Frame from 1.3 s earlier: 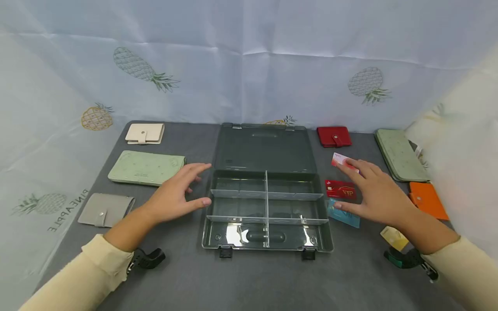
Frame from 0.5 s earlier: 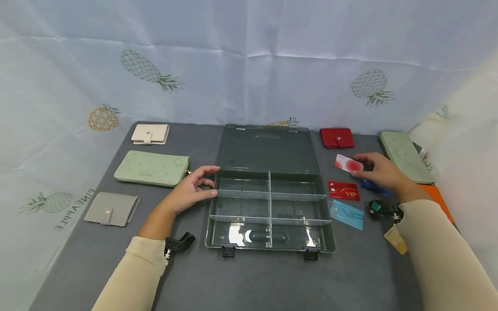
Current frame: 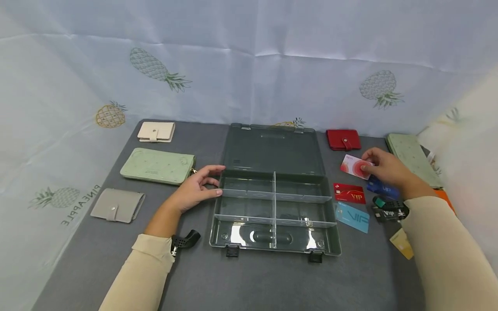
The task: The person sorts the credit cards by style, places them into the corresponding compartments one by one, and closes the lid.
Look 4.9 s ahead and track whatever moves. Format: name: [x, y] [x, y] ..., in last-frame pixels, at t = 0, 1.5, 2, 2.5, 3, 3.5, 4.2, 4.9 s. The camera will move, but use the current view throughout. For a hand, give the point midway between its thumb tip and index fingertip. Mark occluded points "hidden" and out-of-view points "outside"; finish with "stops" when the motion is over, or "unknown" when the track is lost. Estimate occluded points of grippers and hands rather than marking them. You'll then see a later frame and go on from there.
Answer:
pink and white card: [356, 167] [247, 180] [244, 186] stops
red VIP card: [349, 194] [349, 194] [349, 194] [349, 194] [349, 194] [350, 192] [357, 182] [312, 182]
right hand: [364, 163] [252, 174] [250, 182] [269, 180] [337, 181] [355, 193] [365, 176] [317, 176]

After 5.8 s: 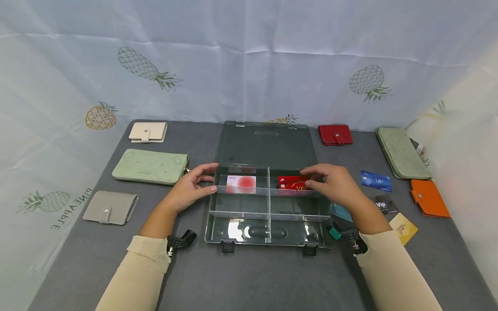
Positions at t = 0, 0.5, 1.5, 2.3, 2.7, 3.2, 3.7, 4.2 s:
light blue VIP card: [340, 212] [340, 212] [343, 208] [342, 189] [296, 189] [255, 192] [238, 204] [241, 205]
right hand: [306, 180] [334, 189] [343, 206] [340, 180] [294, 179] [251, 184] [234, 202] [239, 201]

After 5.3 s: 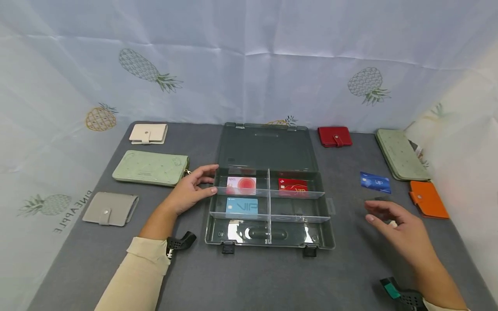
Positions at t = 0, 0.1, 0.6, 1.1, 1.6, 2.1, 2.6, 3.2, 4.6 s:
gold card: [393, 225] [393, 225] [398, 229] [398, 241] [390, 238] [346, 206] [298, 201] [288, 207] [293, 208]
right hand: [369, 211] [379, 215] [400, 226] [404, 230] [389, 226] [352, 198] [307, 196] [297, 208] [377, 204]

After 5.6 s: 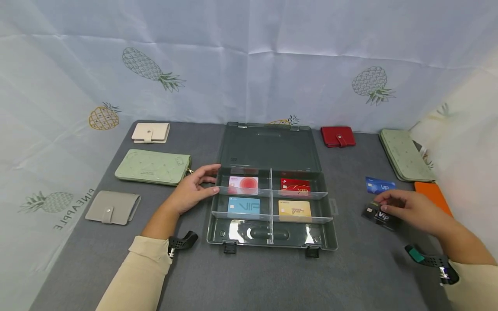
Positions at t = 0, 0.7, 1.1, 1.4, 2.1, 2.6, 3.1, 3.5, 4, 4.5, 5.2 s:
black VIP card: [381, 215] [356, 208] [317, 206] [295, 206] [246, 228] [236, 233] [242, 230] stops
right hand: [382, 206] [353, 198] [317, 196] [291, 197] [235, 222] [230, 232] [237, 232] [279, 214] [350, 189] [378, 185] [377, 188]

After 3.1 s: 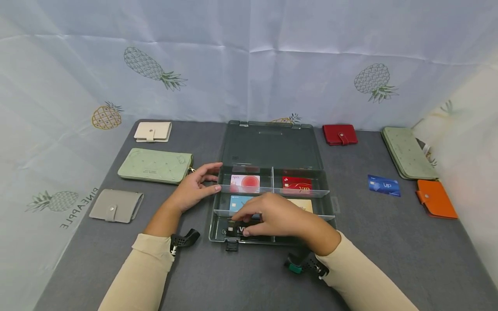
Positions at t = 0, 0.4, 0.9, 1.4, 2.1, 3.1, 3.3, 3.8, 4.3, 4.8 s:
dark blue VIP card: [384, 186] [384, 186] [384, 186] [381, 183] [380, 187] [368, 190] [360, 190] [327, 213] [303, 232] [297, 238]
right hand: [238, 230] [280, 212] [352, 187] [380, 184] [379, 187] [371, 181] [363, 181] [327, 203] [303, 225] [300, 233]

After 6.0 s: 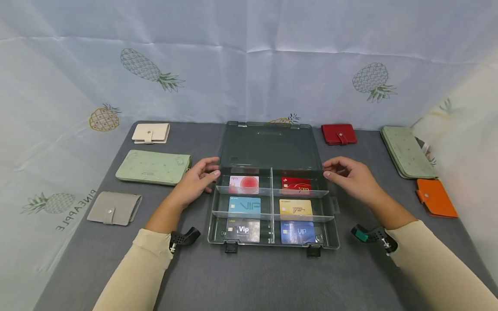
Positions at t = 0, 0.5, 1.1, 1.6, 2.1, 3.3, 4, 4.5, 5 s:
translucent gray compartment box with hinged lid: [272, 196] [272, 195] [272, 189] [273, 199] [276, 186] [277, 172] stops
left hand: [218, 165] [225, 158] [217, 145] [208, 169] [216, 175] [233, 201] [236, 202] [247, 199] [308, 207]
right hand: [325, 171] [320, 162] [332, 155] [343, 177] [338, 180] [249, 199] [241, 198] [250, 200] [318, 203]

